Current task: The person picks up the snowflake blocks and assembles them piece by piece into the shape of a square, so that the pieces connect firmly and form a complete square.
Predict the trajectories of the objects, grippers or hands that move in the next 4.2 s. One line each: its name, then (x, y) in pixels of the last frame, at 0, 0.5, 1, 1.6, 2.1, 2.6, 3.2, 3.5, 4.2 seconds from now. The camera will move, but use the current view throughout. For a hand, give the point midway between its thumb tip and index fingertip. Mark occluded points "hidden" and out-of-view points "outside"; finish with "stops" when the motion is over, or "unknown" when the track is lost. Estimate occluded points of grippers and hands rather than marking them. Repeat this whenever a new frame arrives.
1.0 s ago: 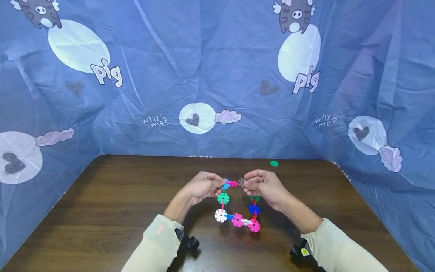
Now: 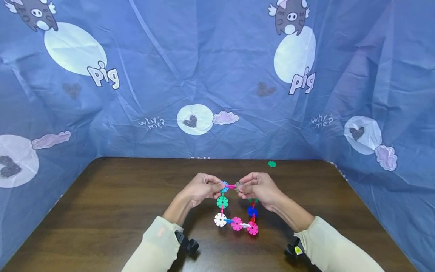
colorful square frame of snowflake blocks: (237, 209) (237, 207) (237, 208) (236, 209) (235, 202) (235, 202) (233, 206) (236, 205) (231, 201)
green snowflake block: (272, 164) (272, 164) (271, 164) (272, 164) (254, 173) (245, 182) (240, 186) (242, 184) (240, 180)
left hand: (223, 184) (222, 184) (222, 183) (221, 184) (218, 181) (219, 181) (219, 183) (220, 183) (215, 179)
right hand: (236, 182) (242, 174) (269, 163) (268, 164) (251, 169) (241, 180) (238, 184) (239, 181) (244, 186)

